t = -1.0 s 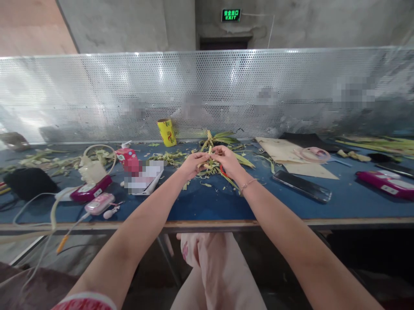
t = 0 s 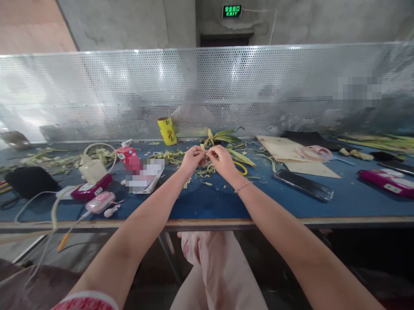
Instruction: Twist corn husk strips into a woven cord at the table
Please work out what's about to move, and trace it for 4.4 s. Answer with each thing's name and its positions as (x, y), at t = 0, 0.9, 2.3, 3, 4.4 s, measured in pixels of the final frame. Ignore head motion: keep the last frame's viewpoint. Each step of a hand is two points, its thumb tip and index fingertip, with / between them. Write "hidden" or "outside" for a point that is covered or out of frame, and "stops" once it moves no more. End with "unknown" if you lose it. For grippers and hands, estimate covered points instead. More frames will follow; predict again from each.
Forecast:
left hand: (209, 152)/(204, 153) (204, 154)/(207, 151) (212, 158)/(210, 159) (203, 148)/(200, 151) (210, 151)/(209, 156)
right hand: (208, 154)/(208, 156) (209, 155)/(207, 156) (211, 153)/(211, 155) (213, 152)/(214, 142) (210, 155)/(214, 156)

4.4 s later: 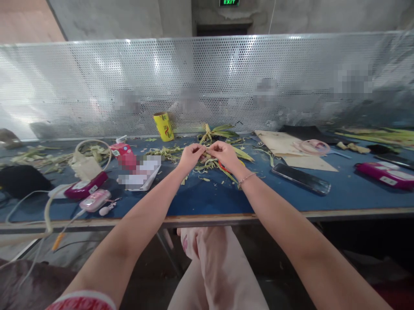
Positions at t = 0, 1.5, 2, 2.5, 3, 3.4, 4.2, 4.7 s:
right hand: (206, 150)/(210, 152) (212, 140)/(206, 145) (209, 146)/(209, 148) (209, 147)/(209, 145) (211, 148)/(206, 150) (216, 151)/(205, 150) (212, 152)/(202, 150) (203, 156)/(200, 151)

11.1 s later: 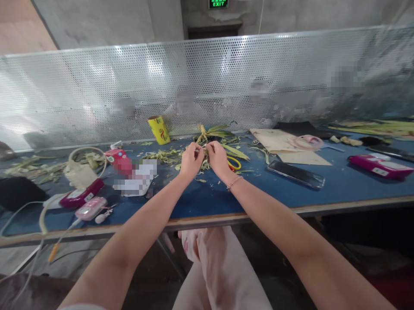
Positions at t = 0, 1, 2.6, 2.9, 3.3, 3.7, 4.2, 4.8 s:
left hand: (202, 151)/(201, 153) (201, 147)/(201, 151) (203, 150)/(204, 152) (202, 149)/(202, 151) (208, 150)/(204, 151) (211, 155)/(205, 150) (204, 145)/(203, 154) (198, 145)/(196, 156)

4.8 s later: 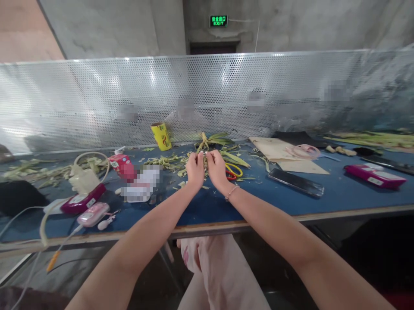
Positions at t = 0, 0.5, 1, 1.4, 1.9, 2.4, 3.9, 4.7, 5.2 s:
pale green corn husk strips: (205, 157) (205, 156) (207, 153) (207, 155) (208, 160) (207, 161) (213, 159) stops
left hand: (203, 151)/(201, 163) (200, 151)/(202, 158) (202, 156)/(203, 151) (205, 159)/(206, 158) (206, 162)/(207, 163) (207, 164)/(205, 168) (214, 159)/(214, 166) (214, 160)/(214, 168) (212, 160)/(214, 164)
right hand: (208, 153)/(208, 159) (211, 151)/(210, 156) (212, 149)/(211, 154) (207, 151)/(208, 157) (204, 157)/(207, 163) (205, 160)/(210, 164) (218, 147)/(217, 153) stops

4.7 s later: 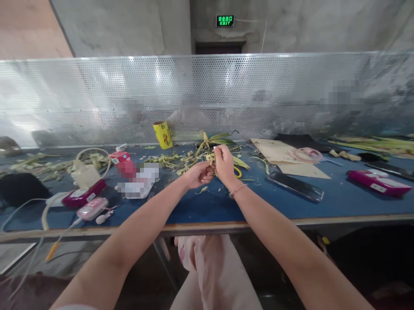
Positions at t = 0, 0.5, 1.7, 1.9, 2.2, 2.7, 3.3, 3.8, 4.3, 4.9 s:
pale green corn husk strips: (212, 159) (212, 159) (209, 158) (205, 157) (202, 157) (205, 156) (202, 156) (205, 156) (200, 157) (205, 158)
left hand: (212, 160)/(212, 168) (210, 160)/(212, 164) (201, 153)/(205, 161) (200, 151)/(202, 159) (198, 152)/(199, 159) (201, 152)/(199, 158) (190, 147)/(190, 154) (196, 148)/(194, 154) (194, 147)/(191, 155) (205, 157)/(203, 160)
right hand: (216, 148)/(214, 153) (216, 149)/(214, 153) (215, 149)/(213, 153) (212, 152)/(210, 155) (206, 154)/(205, 158) (209, 151)/(209, 158) (209, 150)/(210, 156) (213, 147)/(210, 156) (203, 155)/(205, 159) (206, 159)/(208, 161)

